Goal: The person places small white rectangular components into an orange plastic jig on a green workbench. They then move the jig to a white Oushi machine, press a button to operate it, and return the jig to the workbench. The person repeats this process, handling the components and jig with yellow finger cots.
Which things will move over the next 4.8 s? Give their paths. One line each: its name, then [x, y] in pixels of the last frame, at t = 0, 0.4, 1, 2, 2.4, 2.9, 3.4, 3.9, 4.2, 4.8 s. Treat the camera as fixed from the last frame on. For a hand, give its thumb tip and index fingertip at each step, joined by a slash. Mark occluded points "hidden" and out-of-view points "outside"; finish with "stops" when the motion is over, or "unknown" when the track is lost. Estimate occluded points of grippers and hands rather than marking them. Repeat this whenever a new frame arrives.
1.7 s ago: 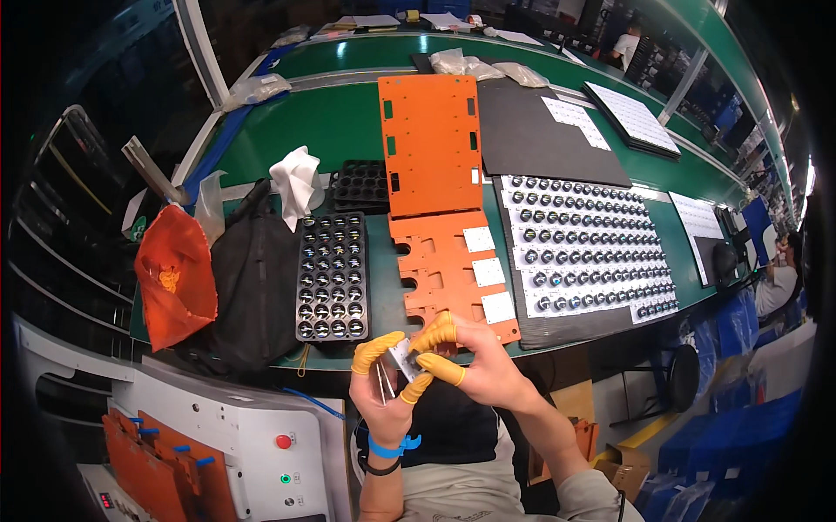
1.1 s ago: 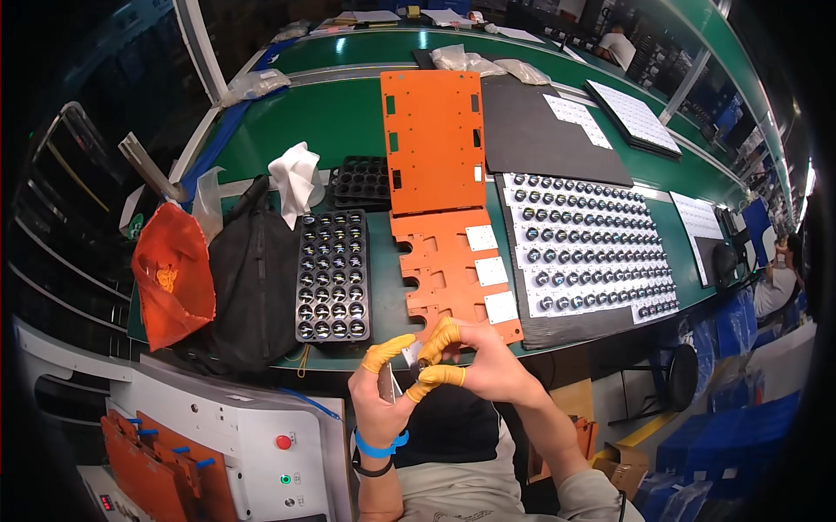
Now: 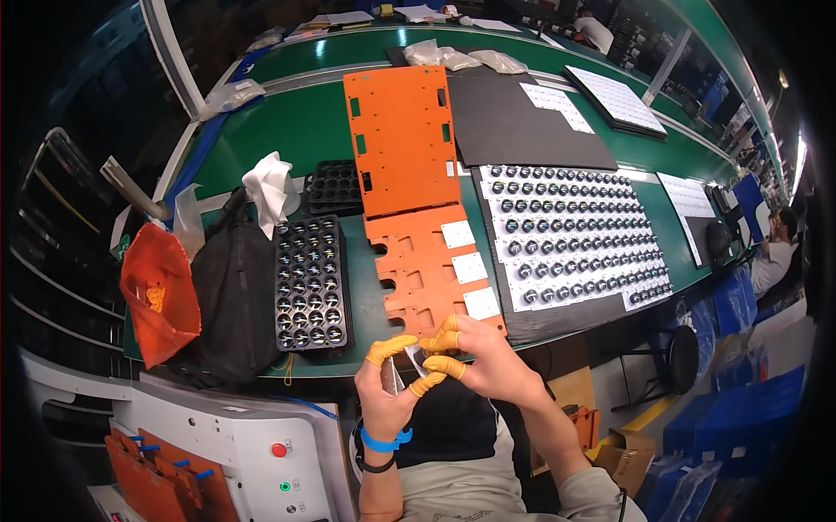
small white square board: [414, 359] [407, 367] [438, 354] [401, 324] stops
small white square board: hidden hidden hidden hidden hidden hidden hidden [363, 410] [336, 395] [323, 382]
black round lens: [422, 356] [405, 359] [430, 350] hidden hidden hidden hidden hidden hidden hidden
left hand: [440, 371]/[408, 342] [415, 373]/[396, 342] [425, 359]/[413, 345] [392, 333]/[380, 331] [394, 335]/[384, 335] [397, 330]/[383, 335] [403, 356]/[375, 336] [388, 401]/[391, 381] [352, 411]/[341, 356] [300, 383]/[332, 350]
right hand: [431, 364]/[424, 346] [420, 382]/[411, 349] [437, 366]/[433, 342] [433, 359]/[432, 348] [434, 358]/[436, 348] [435, 354]/[432, 343] [435, 340]/[433, 330] [314, 253]/[315, 234] [289, 231]/[307, 214] [300, 218]/[313, 202]

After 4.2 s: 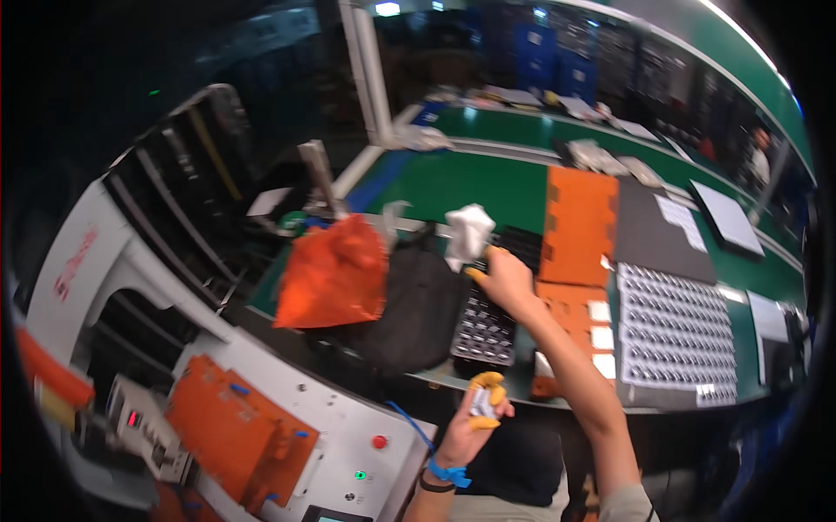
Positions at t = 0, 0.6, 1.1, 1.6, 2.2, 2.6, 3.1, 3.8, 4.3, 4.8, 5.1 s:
small white square board: [482, 403] [472, 392] [486, 375] [510, 386] [529, 377] [555, 372] [561, 380] [554, 342] [538, 336] stops
black round lens: hidden hidden [521, 343] [520, 381] [525, 374] [547, 372] [558, 377] hidden hidden hidden hidden
left hand: [492, 418]/[497, 375] [457, 385]/[489, 369] [456, 380]/[497, 353] [494, 397]/[511, 354] [511, 382]/[527, 358] [534, 384]/[546, 363] [565, 384]/[555, 365] [545, 341]/[533, 345] [531, 336]/[517, 344] [528, 340]/[515, 346] [527, 345]/[516, 347]
right hand: [473, 271]/[490, 263] [482, 264]/[495, 256] [522, 358]/[529, 323] [521, 396]/[525, 368] [530, 395]/[533, 362] [545, 386]/[551, 356] [559, 390]/[559, 362] [561, 382]/[571, 349] [559, 386]/[570, 354] [558, 386]/[568, 357] [556, 387]/[564, 360]

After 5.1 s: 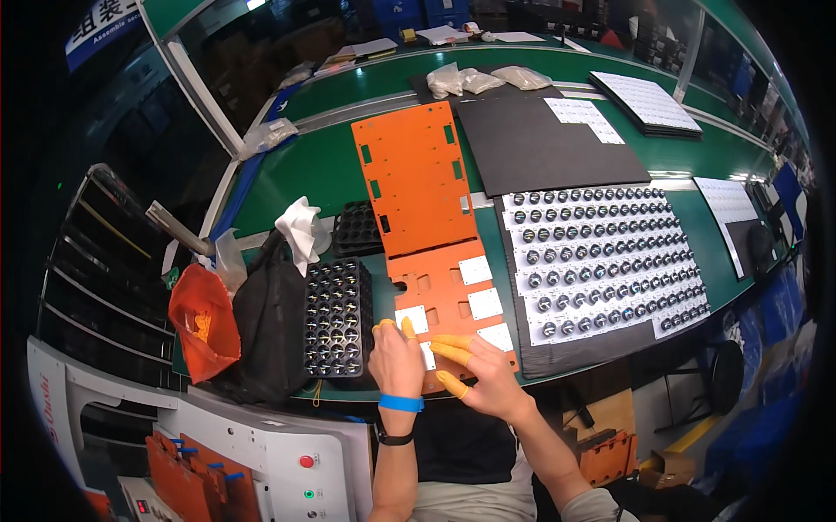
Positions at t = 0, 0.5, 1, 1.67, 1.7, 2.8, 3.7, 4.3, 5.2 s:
small white square board: hidden hidden hidden [305, 435] [303, 436] [307, 438] [288, 433] [276, 430] [272, 438]
thin translucent black tray: [334, 317] [334, 317] [334, 317] [338, 317] [338, 315] [341, 321] [250, 353] [237, 242] [349, 200]
left hand: [405, 329]/[396, 334] [407, 334]/[393, 325] [404, 379]/[394, 353] [306, 416]/[313, 393] [302, 418]/[310, 396] [304, 420]/[314, 396] [300, 407]/[308, 390] [271, 412]/[271, 390] [270, 420]/[266, 403]
right hand: [442, 376]/[439, 346] [445, 372]/[442, 348] [450, 367]/[446, 343] [318, 336]/[349, 281] [318, 335]/[348, 280] [314, 325]/[348, 270] [313, 407]/[262, 344] [279, 280]/[250, 213] [371, 218]/[349, 169]

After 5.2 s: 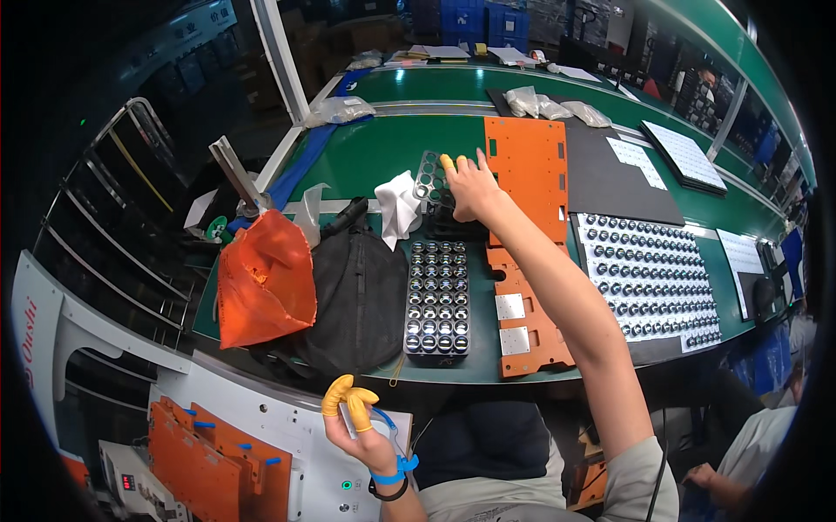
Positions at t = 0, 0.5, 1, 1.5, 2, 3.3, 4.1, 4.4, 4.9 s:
small white square board: [347, 419] [346, 419] [377, 398] [417, 392] [446, 386] [485, 382] [514, 370] [517, 366] [523, 335]
black round lens: hidden hidden hidden hidden [481, 367] [495, 386] [508, 366] [514, 361] hidden
thin translucent black tray: [447, 187] [456, 214] [463, 212] stops
left hand: [350, 397]/[345, 377] [347, 397]/[346, 376] [371, 406]/[352, 362] [406, 389]/[392, 347] [446, 392]/[441, 347] [510, 403]/[470, 354] [495, 376]/[506, 349] [528, 372]/[505, 346] [520, 329]/[506, 326]
right hand: [462, 209]/[448, 159] [465, 227]/[449, 187] [476, 303]/[481, 296] [458, 349]/[471, 339] [484, 382]/[484, 355] [503, 401]/[491, 373] [517, 378]/[515, 348] [526, 372]/[522, 343] [530, 351]/[540, 309]

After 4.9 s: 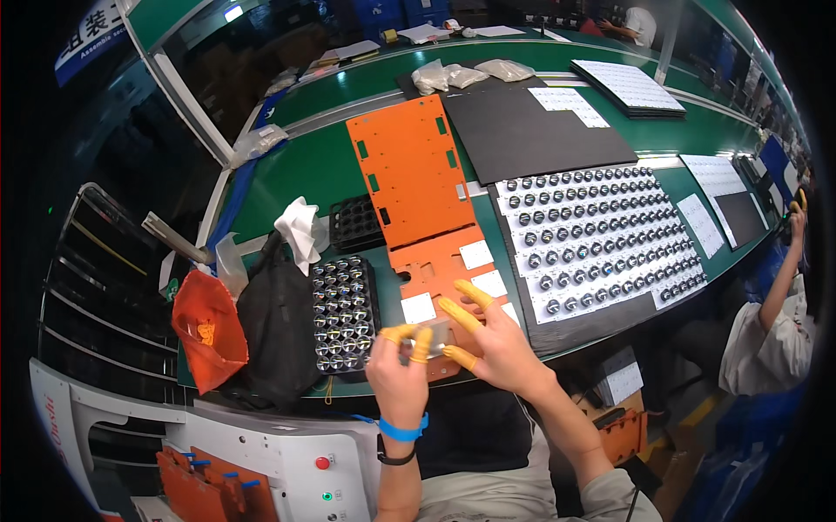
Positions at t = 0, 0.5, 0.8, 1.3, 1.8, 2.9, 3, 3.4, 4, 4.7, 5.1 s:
orange hinged jig: [434, 238] [434, 238] [434, 238] [434, 238] [434, 238] [434, 238] [434, 238] [434, 238] [434, 238] [429, 238] [456, 286]
small white square board: [432, 339] [406, 270] [406, 273] [409, 273] [410, 273] [412, 271] [412, 271] [413, 272] [410, 275] [410, 275] hidden
left hand: [428, 333]/[415, 332] [396, 267]/[386, 275] [392, 272]/[384, 277] [394, 276]/[388, 282] [397, 277]/[393, 285] [400, 280]/[401, 287] [400, 280]/[400, 288] [401, 282]/[399, 289] [466, 369]/[446, 346] [459, 385]/[446, 356] [457, 388]/[445, 358]
right hand: [449, 353]/[445, 308] [449, 353]/[446, 300] [450, 354]/[446, 306] [449, 355]/[445, 314] [448, 354]/[448, 311] [451, 352]/[458, 326] [451, 352]/[462, 332] [451, 352]/[454, 320] [462, 339]/[456, 305] [452, 182]/[456, 175] [496, 274]/[483, 249]

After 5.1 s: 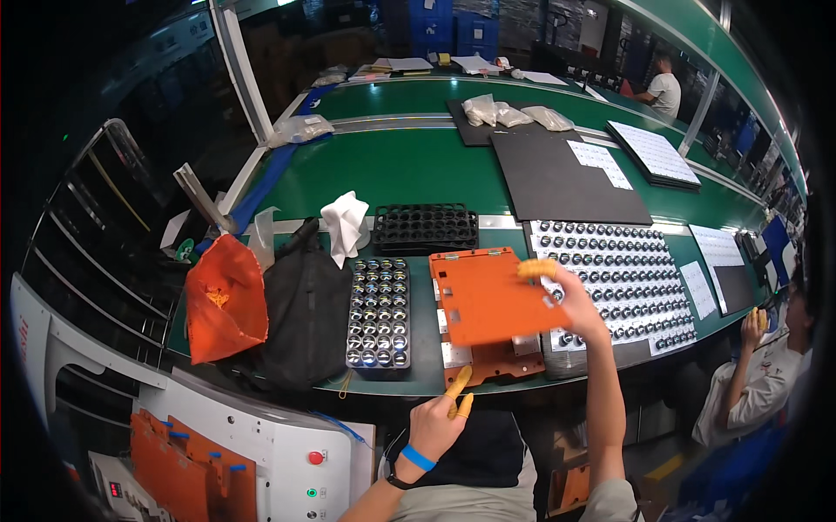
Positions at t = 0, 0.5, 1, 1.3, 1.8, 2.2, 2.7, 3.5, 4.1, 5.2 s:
orange hinged jig: [494, 303] [488, 315] [480, 320] [485, 333] [493, 358] [454, 413] hidden hidden hidden hidden
left hand: [468, 400]/[465, 370] [444, 409]/[439, 391] [472, 392]/[444, 368] [473, 399]/[450, 382] [472, 429]/[450, 413] [457, 500]/[422, 475] unknown
right hand: [529, 299]/[523, 275] [512, 390]/[529, 333] [528, 352]/[547, 315] [543, 350]/[547, 324] [536, 379]/[528, 362] [544, 445]/[533, 388] outside unknown

